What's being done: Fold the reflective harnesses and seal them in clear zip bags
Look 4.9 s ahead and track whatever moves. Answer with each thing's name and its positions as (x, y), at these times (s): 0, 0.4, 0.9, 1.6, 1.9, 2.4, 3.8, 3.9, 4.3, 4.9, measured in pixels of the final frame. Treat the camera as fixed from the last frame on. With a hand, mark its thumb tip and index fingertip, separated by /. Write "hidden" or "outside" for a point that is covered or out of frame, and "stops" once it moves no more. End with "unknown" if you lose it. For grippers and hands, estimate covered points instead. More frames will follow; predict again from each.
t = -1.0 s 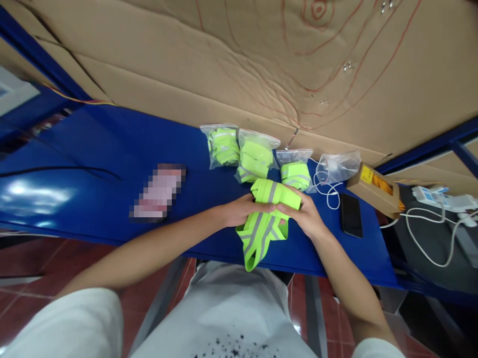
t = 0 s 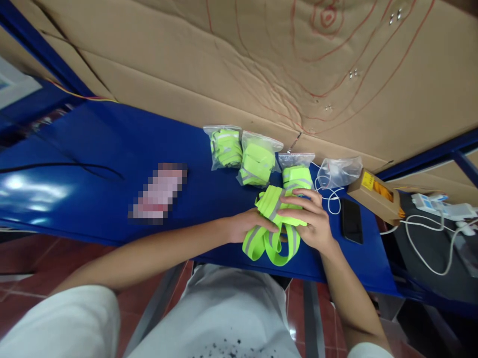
neon yellow reflective harness with black buckles: (276, 221) (270, 216) (272, 215) (276, 217) (278, 212) (272, 200) (271, 190) (272, 190) (268, 184) (262, 186)
clear zip bag: (340, 172) (340, 172) (340, 172) (340, 172) (340, 172) (340, 172) (312, 173) (314, 175) (312, 181) (304, 194)
left hand: (279, 233)/(286, 221) (287, 229)/(288, 211) (276, 228)/(283, 214) (282, 232)/(287, 217) (285, 232)/(287, 222) (270, 204)/(278, 196) (278, 199)/(277, 187) (279, 201)/(278, 188) (276, 194)/(276, 183) (275, 192)/(267, 181)
right hand: (294, 213)/(280, 214) (281, 213)/(272, 209) (294, 212)/(276, 211) (279, 211)/(279, 198) (285, 206)/(283, 194) (283, 214)/(275, 204) (297, 189)/(292, 177) (295, 194)/(290, 175) (293, 194)/(287, 177) (274, 196)/(278, 197)

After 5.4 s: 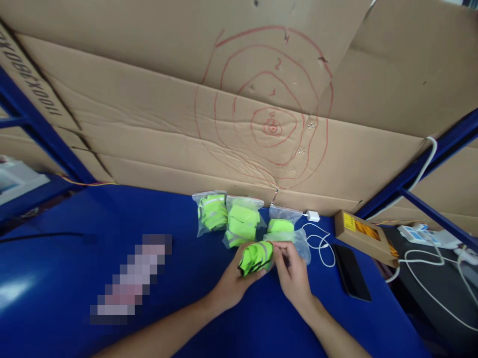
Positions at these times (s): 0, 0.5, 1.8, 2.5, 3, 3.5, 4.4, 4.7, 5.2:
neon yellow reflective harness with black buckles: (255, 257) (253, 253) (273, 268) (268, 272) (263, 285) (259, 290) (261, 262) (262, 276) (259, 290)
clear zip bag: (290, 246) (282, 245) (245, 318) (246, 325) (238, 334) (232, 333) (251, 291) (254, 281) (257, 290)
left hand: (266, 268)/(261, 247) (260, 265)/(257, 240) (267, 270)/(269, 272) (271, 286)/(275, 278) (272, 293)/(273, 291) (272, 296)/(264, 301) (271, 283)/(267, 245) (270, 293)/(269, 242) (277, 303)/(275, 273)
right hand: (275, 251)/(270, 248) (265, 270)/(268, 245) (277, 273)/(275, 249) (267, 275)/(266, 256) (267, 272)/(264, 266) (266, 278)/(256, 274) (275, 271)/(270, 251) (280, 283)/(263, 269) (273, 290)/(258, 288)

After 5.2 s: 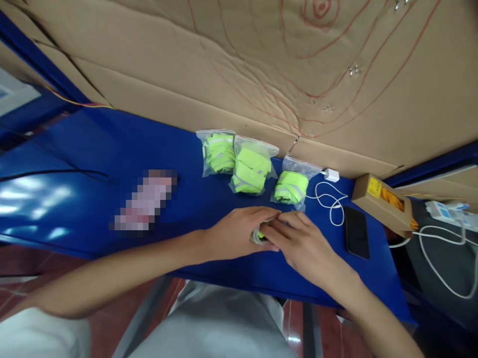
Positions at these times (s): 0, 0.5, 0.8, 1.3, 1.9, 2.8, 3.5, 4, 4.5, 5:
neon yellow reflective harness with black buckles: (261, 235) (246, 239) (236, 257) (251, 230) (244, 219) (243, 228) (246, 239) (247, 248) (248, 256) (247, 255)
clear zip bag: (258, 237) (243, 242) (235, 258) (252, 226) (248, 215) (246, 223) (247, 235) (247, 244) (248, 252) (247, 253)
left hand: (278, 248)/(279, 223) (261, 199)/(267, 186) (264, 217)/(268, 190) (261, 207)/(264, 197) (253, 184)/(257, 194) (252, 186)/(260, 196) (260, 197)/(270, 203) (263, 206)/(274, 204) (265, 219)/(272, 210) (264, 215)/(263, 218)
right hand: (275, 237)/(260, 233) (269, 220)/(266, 207) (258, 238)/(251, 217) (277, 212)/(274, 206) (282, 213)/(283, 202) (278, 212)/(281, 215) (271, 217)/(275, 219) (271, 220)/(273, 221) (267, 219)/(269, 222) (266, 218)/(266, 220)

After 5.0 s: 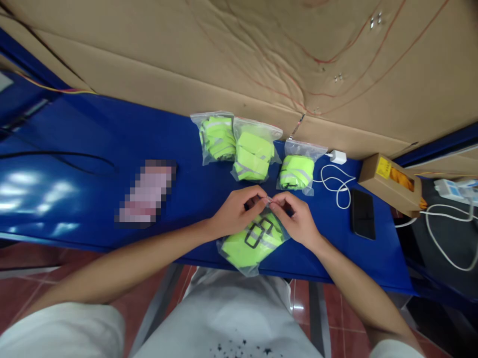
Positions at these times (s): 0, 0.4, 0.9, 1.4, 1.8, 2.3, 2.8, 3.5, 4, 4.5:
neon yellow reflective harness with black buckles: (254, 241) (253, 240) (255, 237) (256, 238) (264, 220) (327, 187) (334, 175) stops
clear zip bag: (254, 239) (253, 239) (255, 238) (255, 238) (264, 220) (329, 184) (335, 172) stops
small zip bag of folded neon harness: (298, 168) (298, 168) (298, 168) (298, 168) (298, 168) (298, 168) (298, 170) (297, 192) (295, 189) (299, 189)
left hand: (270, 201)/(269, 205) (271, 204)/(270, 208) (267, 202)/(268, 205) (271, 209)/(268, 210) (257, 176)/(258, 182) (246, 164)/(238, 144) (289, 213)/(294, 212) (295, 206)/(290, 211) (292, 199)/(285, 208) (293, 203)/(285, 213)
right hand: (272, 205)/(272, 207) (273, 209)/(273, 209) (273, 206)/(277, 210) (271, 212)/(270, 213) (287, 198)/(291, 205) (353, 159)/(351, 164) (305, 142)/(314, 135) (293, 212)/(293, 206) (290, 204)/(290, 210) (292, 206)/(294, 214)

